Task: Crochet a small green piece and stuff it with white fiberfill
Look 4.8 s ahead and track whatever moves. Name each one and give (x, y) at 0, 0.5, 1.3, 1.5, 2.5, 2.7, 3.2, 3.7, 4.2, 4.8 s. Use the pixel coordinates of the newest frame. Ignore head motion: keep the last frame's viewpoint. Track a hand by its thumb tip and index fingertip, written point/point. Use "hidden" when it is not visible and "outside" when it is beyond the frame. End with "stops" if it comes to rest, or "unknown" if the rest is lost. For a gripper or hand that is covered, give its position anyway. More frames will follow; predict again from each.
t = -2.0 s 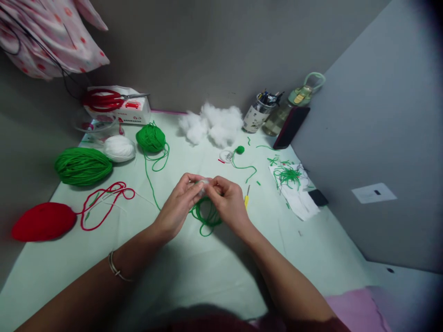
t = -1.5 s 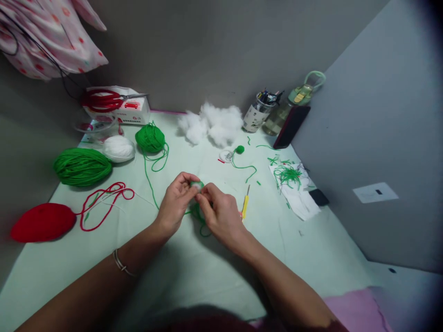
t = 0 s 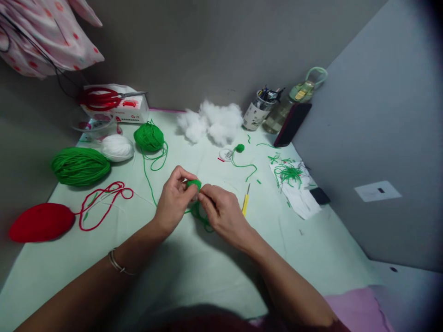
small green crocheted piece: (195, 185) (202, 184) (203, 184) (200, 186) (196, 184) (198, 181) (196, 184) (196, 183) (193, 175) (203, 183)
left hand: (202, 186)/(194, 181) (207, 184)/(200, 180) (209, 185)/(200, 182) (205, 185)/(196, 183) (203, 184)/(194, 179) (205, 184)/(196, 177) (201, 183)/(196, 178) (203, 183)/(196, 177) (198, 175)/(195, 168) (208, 188)/(195, 183)
right hand: (201, 194)/(202, 207) (204, 186)/(209, 202) (204, 184)/(213, 201) (202, 191)/(204, 205) (199, 189)/(202, 204) (201, 183)/(206, 200) (198, 199)/(195, 206) (196, 192)/(197, 205) (194, 195)/(192, 200) (203, 184)/(203, 178)

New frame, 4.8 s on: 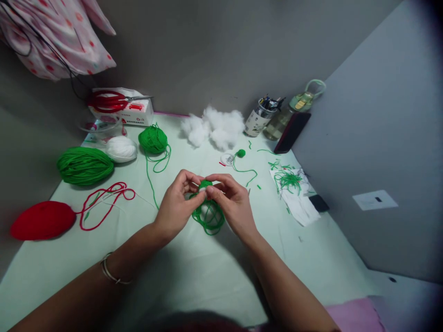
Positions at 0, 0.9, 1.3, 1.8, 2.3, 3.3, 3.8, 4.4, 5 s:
small green crocheted piece: (205, 186) (202, 182) (195, 182) (200, 188) (205, 187) (199, 188) (198, 184) (193, 179) (208, 187)
left hand: (210, 191)/(198, 185) (206, 185)/(196, 176) (203, 183)/(194, 177) (205, 189)/(194, 183) (210, 187)/(198, 185) (207, 189)/(200, 186) (204, 187)/(200, 179) (201, 182)/(193, 174) (213, 193)/(208, 182)
right hand: (206, 187)/(205, 181) (208, 184)/(210, 176) (212, 184)/(212, 198) (204, 188)/(208, 202) (208, 189)/(211, 201) (205, 195)/(208, 206) (198, 194)/(199, 207) (211, 184)/(207, 179) (210, 191)/(207, 176)

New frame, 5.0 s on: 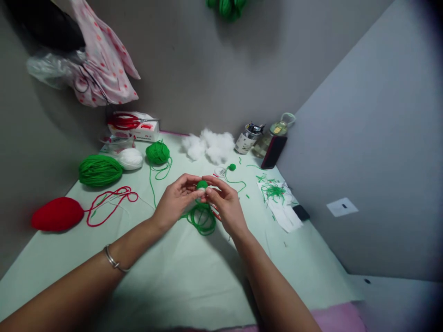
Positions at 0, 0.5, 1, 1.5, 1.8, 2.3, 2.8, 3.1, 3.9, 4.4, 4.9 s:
small green crocheted piece: (202, 186) (194, 205) (193, 215) (190, 221) (185, 217) (190, 220) (187, 219) (186, 218) (190, 221) stops
yellow-handled crochet hook: (231, 198) (231, 198) (231, 198) (237, 216) (244, 222) (236, 240) (231, 252) (219, 260) (232, 253) (232, 244) (223, 250)
left hand: (206, 190)/(202, 183) (201, 209)/(195, 197) (203, 224)/(197, 215) (198, 226)/(192, 213) (194, 222)/(189, 208) (198, 223)/(196, 210) (197, 223)/(193, 209) (196, 222)/(192, 209) (199, 226)/(195, 211) stops
right hand: (203, 188)/(202, 179) (198, 213)/(196, 199) (202, 209)/(200, 206) (230, 208)/(234, 202) (238, 207)/(237, 207) (236, 222)/(235, 221) (223, 232)/(219, 233) (205, 240)/(201, 239) (211, 236)/(202, 231) (212, 230)/(204, 227) (203, 233)/(197, 232)

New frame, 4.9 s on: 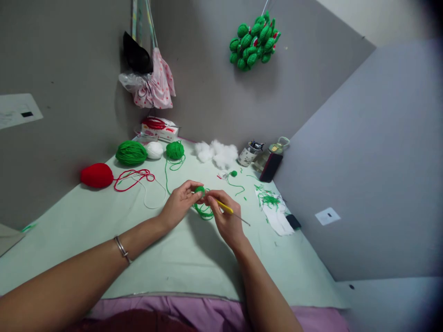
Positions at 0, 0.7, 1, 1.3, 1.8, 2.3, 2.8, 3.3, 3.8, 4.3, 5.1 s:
small green crocheted piece: (200, 191) (199, 193) (197, 192) (197, 191) (193, 194) (194, 187) (201, 189) (200, 190) (202, 194) (194, 197) (204, 199)
yellow-handled crochet hook: (224, 207) (225, 206) (213, 217) (224, 206) (205, 225) (236, 192) (234, 197) stops
left hand: (207, 192)/(204, 188) (205, 195)/(202, 191) (202, 194)/(200, 192) (202, 193)/(201, 189) (202, 194)/(201, 191) (199, 188)/(199, 185) (204, 190)/(205, 183) (203, 191)/(201, 186) (205, 196)/(203, 191) (201, 192)/(200, 186) (206, 204)/(211, 193)
right hand: (209, 198)/(205, 197) (209, 198)/(201, 196) (204, 202)/(196, 200) (209, 197)/(200, 196) (198, 208)/(188, 205) (233, 183)/(219, 201) (198, 196)/(195, 192) (213, 189)/(212, 192) (205, 198)/(204, 207) (200, 203)/(199, 211) (209, 195)/(214, 205)

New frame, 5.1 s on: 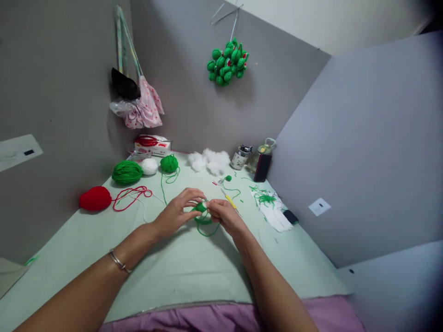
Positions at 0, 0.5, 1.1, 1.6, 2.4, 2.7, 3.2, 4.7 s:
small green crocheted piece: (201, 207) (204, 210) (179, 187) (159, 176) (199, 208) (202, 215) (193, 194) (199, 200)
left hand: (202, 212)/(206, 200) (206, 214)/(208, 210) (184, 188)/(181, 183) (167, 174)/(166, 169) (205, 212)/(205, 207) (209, 222)/(207, 215) (196, 193)/(192, 193) (203, 201)/(200, 198)
right hand: (205, 203)/(211, 212) (209, 204)/(212, 208) (239, 188)/(230, 194) (304, 214)/(283, 221) (225, 191)/(226, 193) (227, 190)/(230, 192) (210, 196)/(208, 194) (208, 201)/(205, 197)

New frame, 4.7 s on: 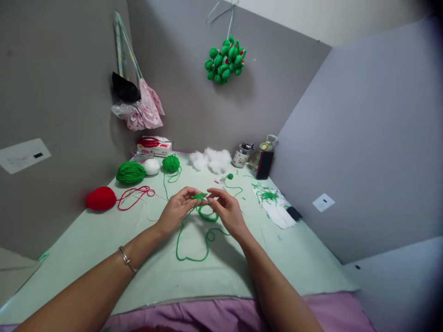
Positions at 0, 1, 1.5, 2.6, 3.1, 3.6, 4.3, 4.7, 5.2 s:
small green crocheted piece: (199, 197) (200, 199) (202, 201) (204, 203) (204, 204) (213, 199) (209, 205) (211, 200) (207, 206)
yellow-handled crochet hook: hidden (231, 198) (240, 185) (223, 203) (223, 203) (234, 199) (231, 203) (233, 203) (230, 208)
left hand: (203, 198)/(201, 195) (204, 197)/(201, 195) (207, 203)/(203, 198) (210, 205)/(205, 200) (212, 211)/(198, 201) (205, 201)/(196, 218) (183, 187)/(189, 189) (208, 205)/(207, 188) (212, 210)/(213, 195)
right hand: (208, 199)/(206, 195) (227, 197)/(229, 194) (234, 184)/(232, 185) (207, 200)/(203, 198) (206, 203)/(204, 198) (217, 198)/(218, 193) (212, 201)/(214, 203) (217, 197)/(216, 197) (212, 200)/(209, 197)

